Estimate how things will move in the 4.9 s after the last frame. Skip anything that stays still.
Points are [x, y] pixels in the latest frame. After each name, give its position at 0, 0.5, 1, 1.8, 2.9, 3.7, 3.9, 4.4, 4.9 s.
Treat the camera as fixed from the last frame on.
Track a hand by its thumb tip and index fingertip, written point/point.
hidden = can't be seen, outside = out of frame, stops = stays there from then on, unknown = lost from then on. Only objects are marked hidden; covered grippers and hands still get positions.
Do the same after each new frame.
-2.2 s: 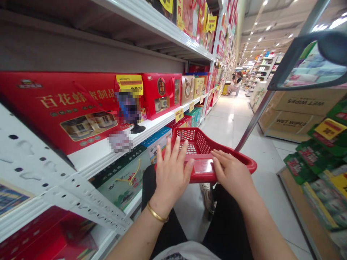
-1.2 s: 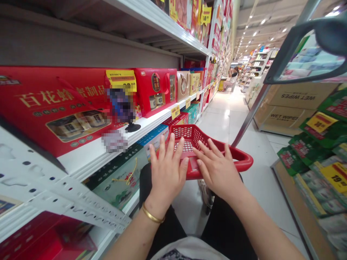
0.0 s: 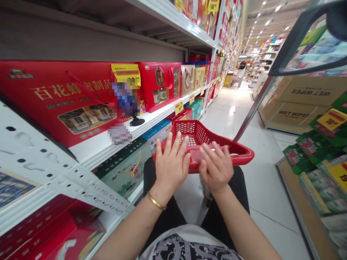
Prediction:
left hand: [188, 154]/[188, 138] [187, 154]/[187, 137] [186, 153]/[187, 136] [186, 153]/[185, 137] [193, 157]/[189, 144] [193, 158]/[189, 142] [192, 157]/[187, 141] [179, 145]/[180, 134] [188, 148]/[192, 133]
right hand: [203, 161]/[199, 149] [205, 158]/[204, 147] [219, 156]/[218, 139] [203, 163]/[195, 146] [231, 152]/[226, 146] [234, 153]/[230, 147] [235, 155]/[232, 151] [246, 162]/[235, 157] [199, 174]/[191, 168]

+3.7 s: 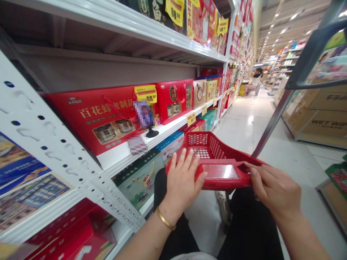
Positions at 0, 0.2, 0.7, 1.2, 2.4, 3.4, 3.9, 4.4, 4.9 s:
small red shopping cart with pole: [211, 157] [212, 158] [217, 159] [216, 160] [221, 164] [217, 170] [213, 169] [214, 173] [216, 169]
small crumpled wipe: hidden hidden hidden hidden [223, 185] [199, 179] [178, 150] [187, 158] [206, 178]
left hand: [205, 173]/[200, 156] [204, 172]/[199, 155] [190, 158]/[192, 147] [200, 163]/[204, 147] [189, 171]/[194, 155] [168, 167]/[176, 142] [167, 167]/[156, 138] [159, 172]/[147, 141] [176, 170]/[153, 140]
right hand: [252, 171]/[247, 164] [253, 173]/[249, 168] [267, 183]/[254, 176] [212, 192]/[202, 185] [228, 172]/[223, 166] [199, 165]/[196, 162] [173, 146]/[180, 129] [180, 158]/[193, 139] [197, 175]/[198, 164]

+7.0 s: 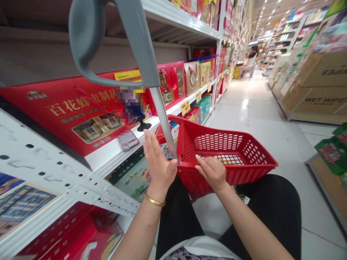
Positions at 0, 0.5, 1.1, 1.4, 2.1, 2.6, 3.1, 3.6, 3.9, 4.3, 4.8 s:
left hand: [178, 162]/[153, 132] [211, 185]/[203, 156] [198, 167]/[193, 148] [202, 172]/[191, 147] [204, 174]/[190, 147] [204, 172]/[190, 147] [204, 173]/[189, 147] [204, 172]/[189, 147] [205, 173]/[188, 148] [202, 170]/[191, 148] [211, 168]/[203, 148]
right hand: [198, 164]/[197, 155] [197, 165]/[197, 156] [195, 167]/[195, 156] [194, 164]/[195, 153] [207, 164]/[207, 153] [210, 161]/[208, 152] [200, 163]/[199, 154] [197, 163]/[195, 154] [221, 161]/[221, 152] [202, 162]/[200, 154] [210, 162]/[210, 153]

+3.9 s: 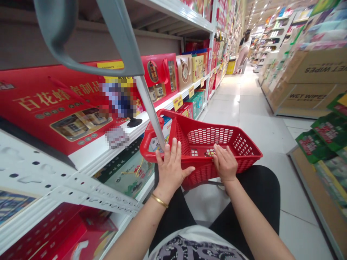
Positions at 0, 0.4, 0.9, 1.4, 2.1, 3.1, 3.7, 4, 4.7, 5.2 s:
left hand: [195, 167]/[179, 143] [193, 164]/[182, 143] [202, 162]/[194, 143] [202, 162]/[195, 144] [207, 159]/[201, 143] [214, 168]/[199, 145] stops
right hand: [212, 155]/[211, 146] [193, 157]/[191, 148] [201, 156]/[201, 147] [206, 154]/[206, 145] [207, 157]/[203, 150] [208, 153]/[208, 144] [209, 155]/[207, 146] [230, 153]/[227, 145] [226, 153]/[219, 151] [232, 155]/[226, 153]

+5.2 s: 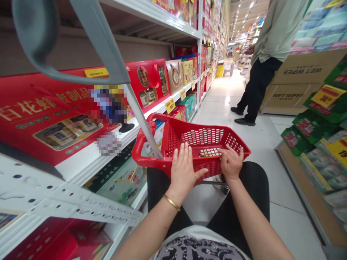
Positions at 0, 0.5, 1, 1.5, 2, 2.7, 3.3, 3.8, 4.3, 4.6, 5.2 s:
right hand: [222, 153]/[217, 152] [211, 152]/[215, 140] [198, 157]/[197, 148] [198, 156]/[197, 147] [220, 152]/[218, 144] [210, 155]/[208, 146] [202, 155]/[202, 147] [215, 154]/[215, 144] [222, 152]/[220, 145] [205, 157]/[202, 150] [213, 156]/[209, 149]

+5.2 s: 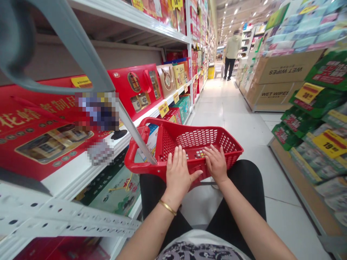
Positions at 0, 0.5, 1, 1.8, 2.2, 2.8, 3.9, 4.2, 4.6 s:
left hand: [202, 169]/[185, 150] [200, 169]/[185, 151] [202, 170]/[185, 151] [200, 174]/[186, 151] [188, 159]/[179, 143] [191, 160]/[179, 148] [173, 149]/[170, 150] [174, 149]/[172, 150] [176, 149]/[174, 148]
right hand: [208, 157]/[203, 151] [200, 160]/[197, 152] [220, 156]/[220, 147] [195, 166]/[196, 158] [183, 166]/[178, 159] [207, 156]/[202, 150] [213, 162]/[212, 157] [206, 158]/[204, 151] [193, 155]/[192, 145]

